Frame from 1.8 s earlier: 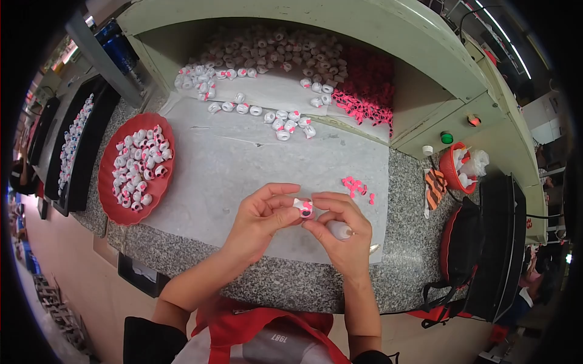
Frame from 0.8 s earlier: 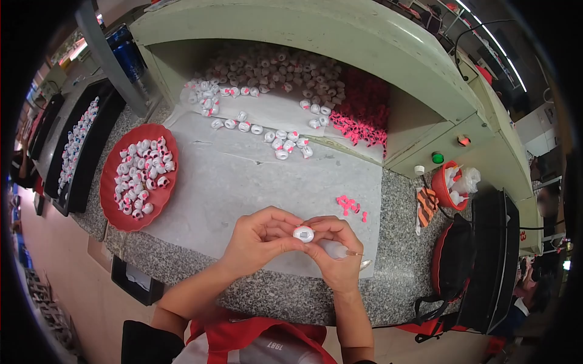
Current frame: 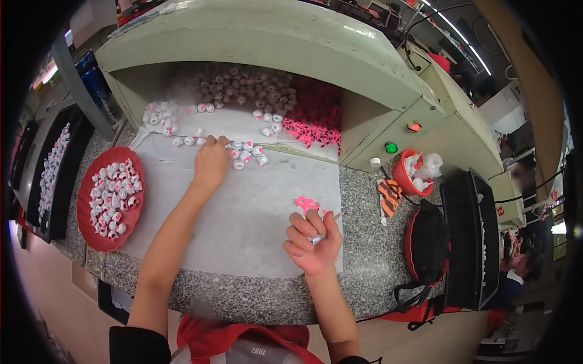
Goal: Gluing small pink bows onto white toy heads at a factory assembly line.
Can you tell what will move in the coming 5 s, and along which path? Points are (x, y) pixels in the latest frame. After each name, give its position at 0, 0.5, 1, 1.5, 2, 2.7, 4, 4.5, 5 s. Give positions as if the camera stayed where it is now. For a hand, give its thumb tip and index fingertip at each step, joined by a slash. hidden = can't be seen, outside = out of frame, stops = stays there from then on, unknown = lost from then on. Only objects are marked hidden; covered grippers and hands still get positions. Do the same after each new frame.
small glue bottle: (316, 236) (295, 227) (304, 266) (299, 266) (293, 271) (301, 271) (339, 215) (313, 245) (300, 243)
white toy head: (227, 146) (241, 223) (255, 227) (251, 227) (250, 228) (251, 226) (252, 229) (254, 227) (259, 233)
small pink bow: hidden hidden hidden hidden hidden hidden (327, 213) (278, 237) (264, 237)
left hand: (225, 153)/(223, 143) (237, 227)/(243, 204) (257, 239)/(253, 219) (253, 238)/(250, 218) (251, 238)/(250, 219) (252, 240)/(250, 216) (254, 241)/(252, 218) (256, 237)/(257, 218) (256, 242)/(259, 226)
right hand: (332, 212)/(322, 234) (288, 233)/(300, 210) (295, 264)/(306, 247) (285, 264)/(297, 249) (282, 266)/(291, 252) (288, 267)/(297, 253) (331, 221)/(338, 217) (282, 241)/(282, 231) (270, 239)/(276, 233)

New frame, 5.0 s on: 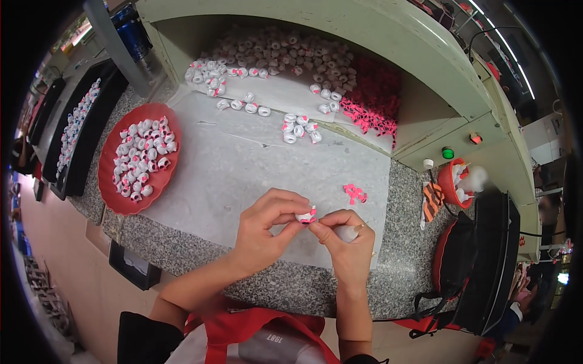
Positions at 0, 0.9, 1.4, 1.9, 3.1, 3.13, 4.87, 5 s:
small glue bottle: (346, 233) (342, 233) (350, 234) (338, 221) (379, 234) (377, 238) (357, 269) (357, 269)
white toy head: hidden hidden hidden hidden (310, 198) (310, 198) (311, 211) (311, 211)
left hand: (299, 224)/(308, 208) (295, 210)/(303, 196) (302, 230)/(305, 212) (189, 125)/(178, 109) (296, 197)/(312, 182) (296, 199)/(313, 183) (308, 224)/(314, 198) (306, 224)/(312, 198)
right hand: (315, 224)/(322, 218) (313, 224)/(321, 208) (316, 227)/(322, 215) (319, 222)/(328, 206) (377, 235)/(384, 216) (378, 238)/(387, 220) (343, 265)/(359, 250) (344, 268)/(359, 254)

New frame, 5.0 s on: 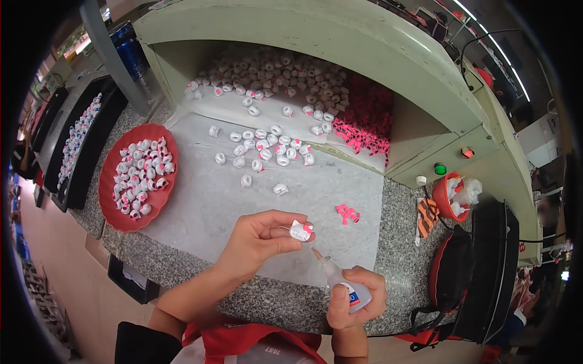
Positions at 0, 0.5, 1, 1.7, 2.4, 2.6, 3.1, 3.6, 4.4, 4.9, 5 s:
small glue bottle: (346, 288) (348, 286) (354, 280) (351, 225) (342, 254) (346, 251) (345, 251) (339, 254) (344, 239) (338, 244) (350, 241)
white toy head: (302, 232) (302, 233) (301, 231) (302, 223) (305, 226) (309, 230) (309, 233) (310, 233) (188, 175) hidden hidden
white toy head: (246, 181) (246, 181) (246, 181) (246, 181) (246, 181) (246, 181) (246, 181) (246, 181) (246, 181) (286, 206) (304, 225)
small pink bow: hidden hidden hidden (344, 215) (307, 236) (309, 235) (310, 236) (311, 237) hidden hidden hidden
left hand: (297, 244)/(302, 219) (297, 247)/(303, 222) (297, 245)/(302, 218) (300, 237)/(304, 212) (303, 238)/(307, 215) (305, 242)/(311, 218) (304, 240)/(311, 223) (302, 231)/(308, 216) (198, 191)/(192, 177) (277, 205)/(284, 190) (289, 220)/(302, 206)
right hand: (333, 287)/(348, 273) (336, 282)/(351, 268) (351, 269)/(363, 253) (342, 222)/(352, 218) (316, 241)/(320, 237) (319, 240)/(324, 235) (316, 241)/(321, 232) (316, 240)/(325, 228) (315, 234)/(319, 227) (321, 246)/(341, 222) (338, 247)/(356, 226)

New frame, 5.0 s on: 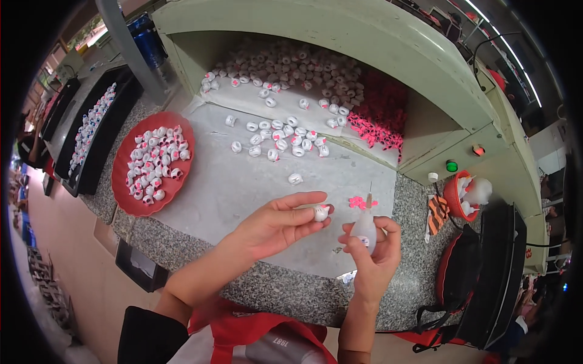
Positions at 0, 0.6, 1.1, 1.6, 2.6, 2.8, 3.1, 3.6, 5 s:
small glue bottle: (363, 232) (354, 271) (348, 271) (352, 270) (362, 264) (393, 222) (365, 213) (357, 247) (362, 254)
white toy head: (321, 213) (312, 219) (312, 220) (313, 218) (313, 218) (316, 223) (323, 225) (322, 218) (327, 231)
small pink bow: hidden hidden hidden hidden hidden hidden (358, 204) (323, 225) (325, 241)
left hand: (305, 208)/(319, 195) (314, 231)/(314, 206) (312, 230)/(314, 212) (312, 230)/(316, 210) (313, 232)/(315, 209) (316, 238)/(318, 215) (319, 237)/(324, 215) (318, 230)/(324, 208) (320, 247)/(329, 219)
right hand: (352, 237)/(371, 217) (344, 269)/(358, 254) (338, 266)/(350, 253) (340, 264)/(353, 251) (358, 253)/(365, 240) (385, 220)/(386, 213) (361, 210)/(367, 206) (333, 230)/(338, 226) (334, 247)/(340, 246)

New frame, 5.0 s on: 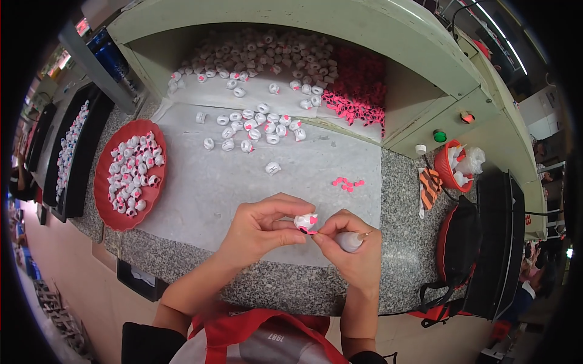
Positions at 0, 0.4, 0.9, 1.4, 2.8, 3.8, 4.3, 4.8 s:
small glue bottle: (349, 241) (343, 240) (343, 235) (349, 233) (365, 238) (333, 264) (334, 263) (344, 263)
white toy head: (272, 167) (272, 167) (272, 167) (272, 167) (288, 196) (288, 208) stops
left hand: (301, 239)/(308, 208) (303, 234)/(309, 210) (301, 226)/(307, 202) (301, 237)/(303, 208) (285, 204)/(295, 183) (287, 220)/(290, 194) stops
right hand: (317, 237)/(324, 235) (315, 230)/(323, 222) (309, 229)/(318, 216) (312, 232)/(323, 215) (357, 233)/(364, 213) (319, 260)/(331, 245) (319, 260)/(333, 244) (326, 260)/(340, 245)

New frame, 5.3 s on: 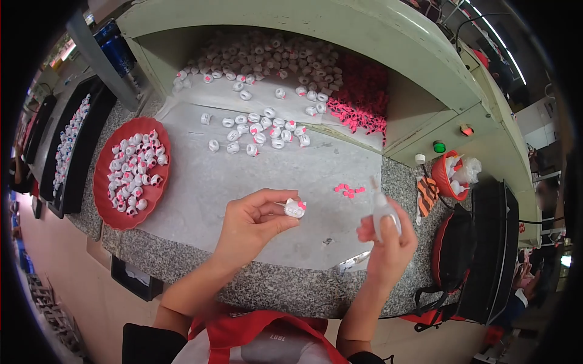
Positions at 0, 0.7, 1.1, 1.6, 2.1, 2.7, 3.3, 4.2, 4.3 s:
small glue bottle: (385, 218) (358, 225) (347, 236) (349, 243) (347, 244) (329, 232) (341, 229) (358, 221) (356, 222)
white toy head: (295, 208) (301, 205) (306, 215) (313, 223) (318, 225) (263, 205) (236, 187) (200, 161) (200, 161)
white toy head: (251, 149) (251, 149) (251, 149) (251, 149) (251, 149) (251, 149) (249, 144) (291, 195) (266, 187)
small pink bow: hidden (328, 214) (306, 222) (312, 225) (318, 227) hidden hidden hidden hidden
left hand: (295, 224)/(295, 196) (300, 218)/(301, 194) (299, 223)/(307, 203) (307, 233)/(314, 211) (306, 226)/(307, 199) (246, 211)/(244, 196) (251, 151)/(248, 136) (282, 202)/(291, 184) (264, 193)/(270, 174)
right hand: (377, 217)/(376, 209) (334, 220)/(333, 214) (314, 230)/(320, 224) (316, 233)/(324, 218) (315, 236)/(329, 214) (299, 228)/(306, 222) (323, 228)/(333, 211) (340, 227)/(358, 207) (340, 227)/(357, 208)

